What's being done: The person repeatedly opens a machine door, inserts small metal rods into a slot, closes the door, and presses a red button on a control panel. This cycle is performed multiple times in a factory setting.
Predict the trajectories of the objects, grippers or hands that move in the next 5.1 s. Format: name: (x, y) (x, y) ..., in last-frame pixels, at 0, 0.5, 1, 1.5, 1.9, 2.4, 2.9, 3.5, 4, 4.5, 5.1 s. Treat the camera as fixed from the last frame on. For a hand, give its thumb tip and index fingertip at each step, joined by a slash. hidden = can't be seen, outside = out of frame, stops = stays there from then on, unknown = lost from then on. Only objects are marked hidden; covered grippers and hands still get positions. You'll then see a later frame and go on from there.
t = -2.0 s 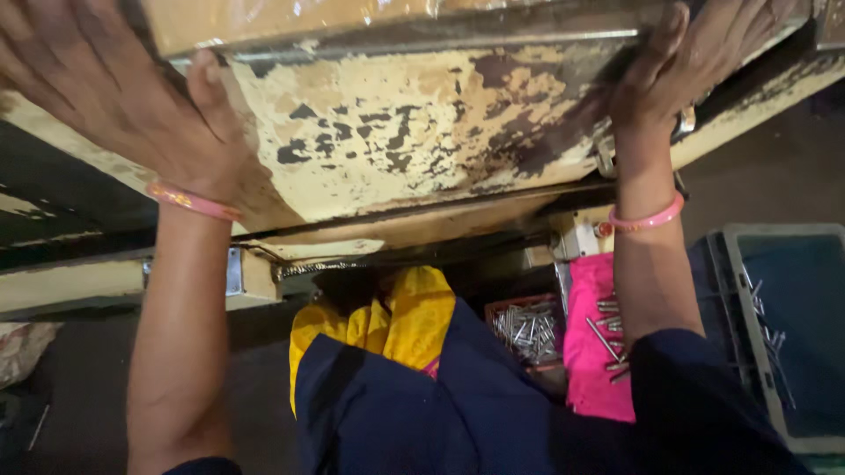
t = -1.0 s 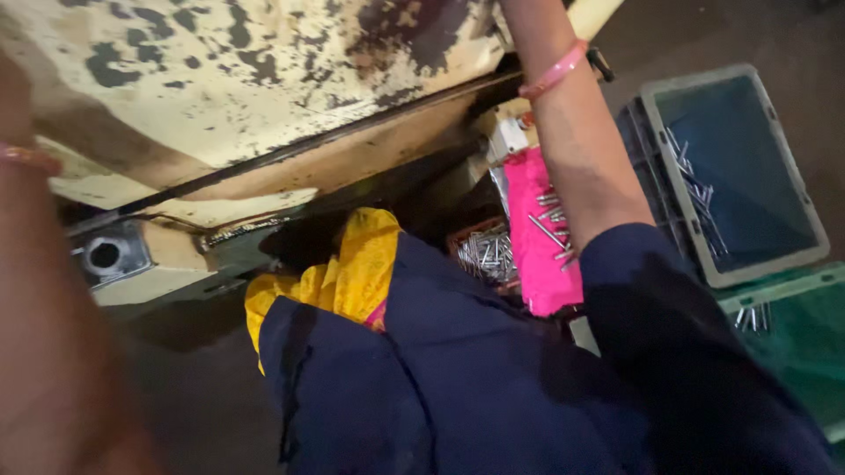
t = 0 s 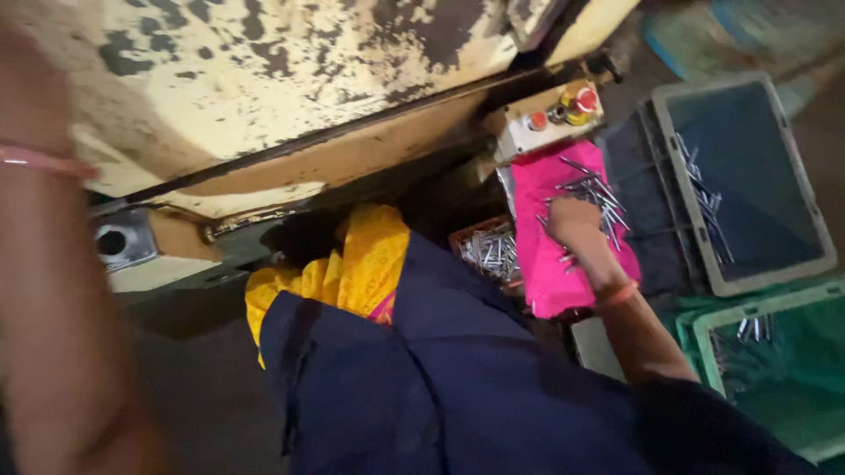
sliding machine door with peeling cream paint: (277, 66) (277, 66) outside outside outside outside outside outside outside stops
small steel rod: hidden (541, 152) (566, 102) (519, 88) outside outside outside outside outside outside outside
small steel rod: hidden hidden hidden hidden hidden outside outside outside outside (308, 2) (234, 28)
left hand: (109, 62)/(33, 26) (496, 54)/(503, 1) (569, 9)/(561, 11) (371, 53)/(373, 75) (162, 113)/(189, 144) (175, 151)/(192, 156) (172, 156)/(190, 163) (162, 140)/(183, 144) (180, 147)/(157, 140) (316, 22)/(304, 4) (251, 35)/(244, 2)
right hand: (556, 221)/(559, 220) (535, 151)/(532, 146) (591, 114)/(579, 104) (553, 89)/(528, 84) outside outside outside outside outside outside outside

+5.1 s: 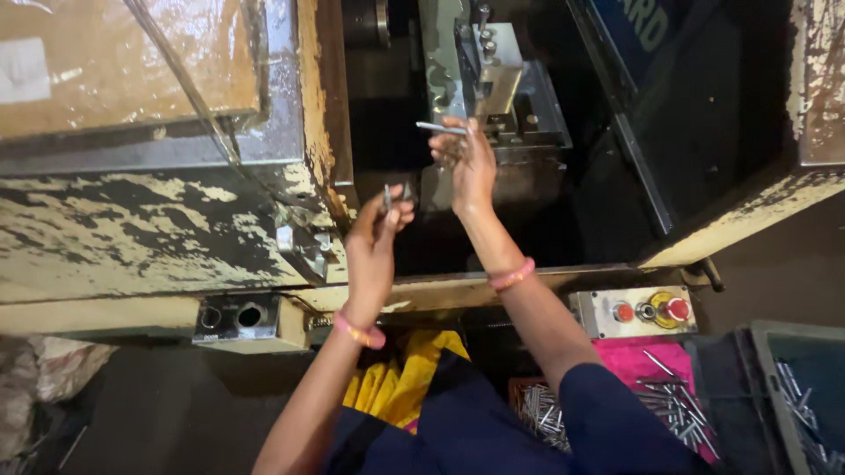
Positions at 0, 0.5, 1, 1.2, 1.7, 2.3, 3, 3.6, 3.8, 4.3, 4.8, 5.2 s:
small steel rod: (442, 128) (427, 20) (443, 248) (496, 272) outside (672, 198) (433, 41) (408, 19) (403, 24) hidden hidden hidden
small steel rod: (387, 201) (398, 227) (409, 255) (461, 272) outside hidden hidden hidden hidden hidden hidden hidden
left hand: (397, 208)/(399, 185) (326, 291)/(327, 265) (414, 263)/(417, 248) (456, 280)/(459, 257) (282, 282)/(268, 271) (290, 278)/(266, 263) (292, 299)/(301, 285) (272, 319)/(282, 288) (272, 320)/(281, 286) (318, 291)/(331, 279) (207, 309)/(198, 317) (214, 356)/(215, 340)
right hand: (476, 123)/(448, 121) (438, 14)/(419, 13) (445, 244)/(430, 246) (486, 282)/(478, 274) outside (504, 188)/(503, 169) (428, 46)/(428, 32) (408, 11)/(406, 4) (418, 25)/(413, 17) (398, 43)/(394, 38) (387, 52)/(385, 47) (413, 33)/(408, 25)

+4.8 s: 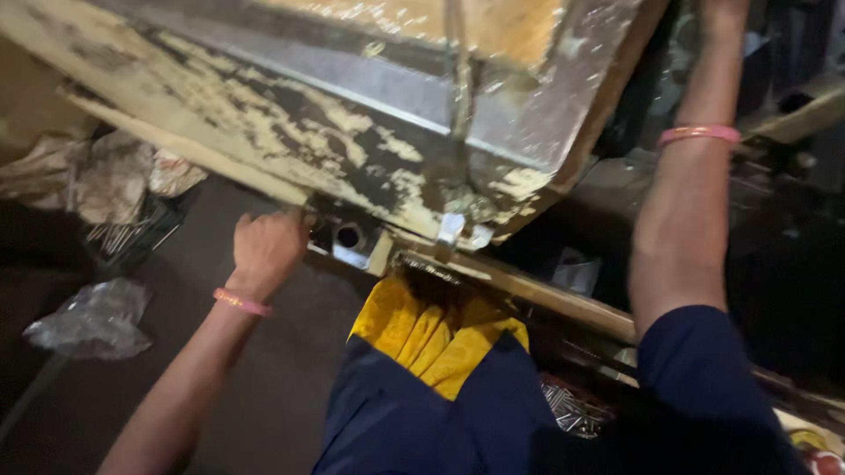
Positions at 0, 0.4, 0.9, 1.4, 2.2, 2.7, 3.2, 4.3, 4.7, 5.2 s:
sliding machine door with peeling cream paint: (343, 86) (343, 86) (343, 86) (343, 86) (443, 207) (633, 326) (693, 293) (679, 148) stops
left hand: (304, 220)/(293, 223) (291, 257)/(296, 241) (295, 245)/(297, 244) (316, 234)/(295, 224) (451, 295)/(416, 240) (579, 360)/(588, 307) (817, 465)/outside (448, 130)/(377, 27) (470, 147)/(397, 43) (465, 142)/(403, 32)
right hand: outside outside outside outside (722, 310)/(705, 310) outside/(718, 474) outside/(734, 430) outside outside outside

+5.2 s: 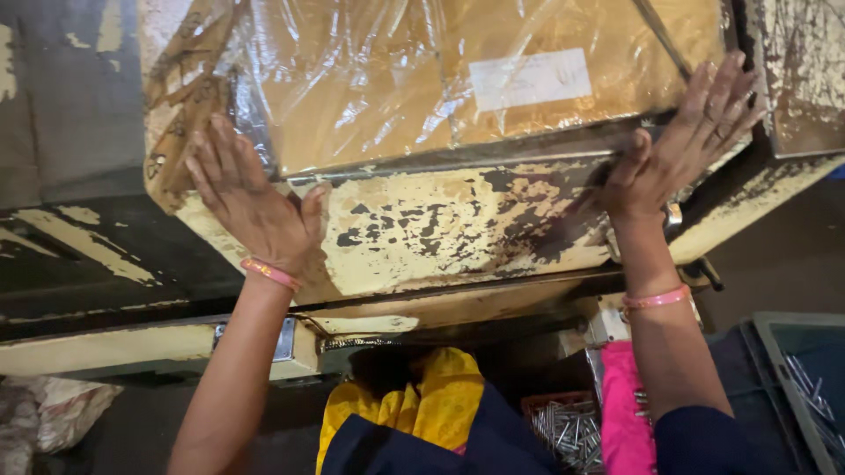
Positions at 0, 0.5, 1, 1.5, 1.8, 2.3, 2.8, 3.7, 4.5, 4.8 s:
left hand: (318, 185)/(237, 134) (319, 186)/(241, 139) (317, 183)/(242, 137) (320, 180)/(249, 134) (315, 179)/(250, 132) (313, 178)/(250, 131) (312, 176)/(250, 129) (307, 172)/(249, 125) (297, 178)/(235, 129) (295, 179)/(235, 130)
right hand: (644, 132)/(704, 58) (648, 134)/(703, 65) (647, 130)/(693, 65) (655, 130)/(703, 63) (655, 131)/(708, 61) (652, 130)/(707, 62) (649, 131)/(701, 61) (646, 134)/(702, 63) (628, 139)/(702, 66) (632, 139)/(701, 65)

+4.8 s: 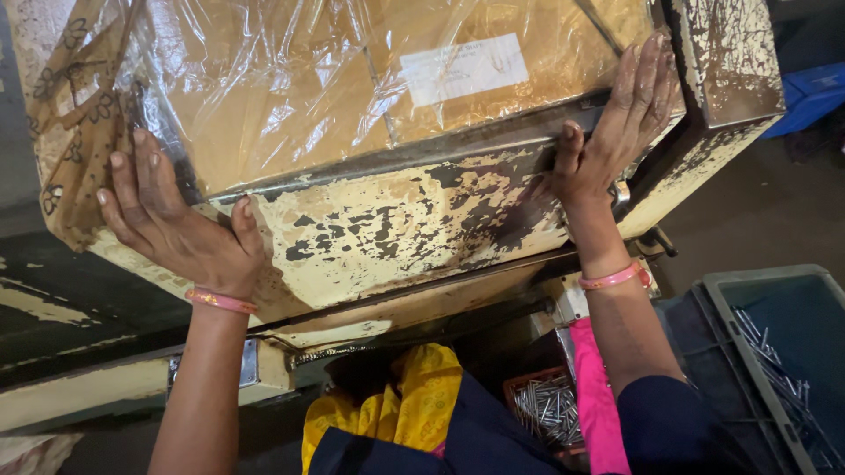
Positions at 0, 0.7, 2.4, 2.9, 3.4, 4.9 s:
sliding machine door with peeling cream paint: (376, 132) (376, 132) (376, 132) (376, 132) (376, 132) (435, 233)
small steel rod: hidden hidden hidden hidden (629, 306) (581, 271)
right hand: (575, 124)/(633, 47) (576, 125)/(635, 49) (626, 329)/(629, 324) (640, 331)/(632, 322) (633, 334)/(628, 327) (587, 266)/(578, 272)

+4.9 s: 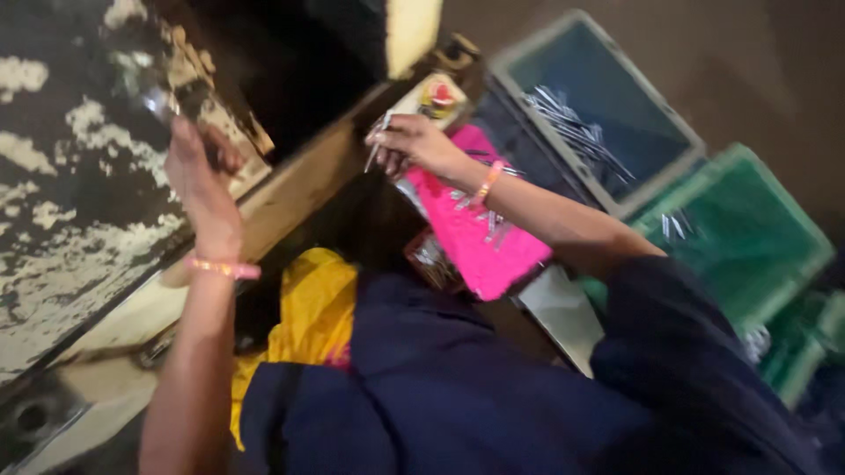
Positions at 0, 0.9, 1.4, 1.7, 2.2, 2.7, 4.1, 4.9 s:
sliding machine door with peeling cream paint: (99, 178) outside outside outside outside outside outside outside
small steel rod: hidden hidden hidden outside outside outside (36, 97) (18, 30)
small steel rod: (376, 142) (40, 36) outside outside outside outside outside outside
left hand: (172, 132)/(218, 159) outside/(12, 340) outside/(24, 364) outside/(46, 366) outside/(43, 368) outside/(39, 366) outside/(8, 362) outside/(32, 375)
right hand: (377, 134)/(375, 144) (15, 39)/(8, 34) outside outside outside outside (14, 20)/outside outside

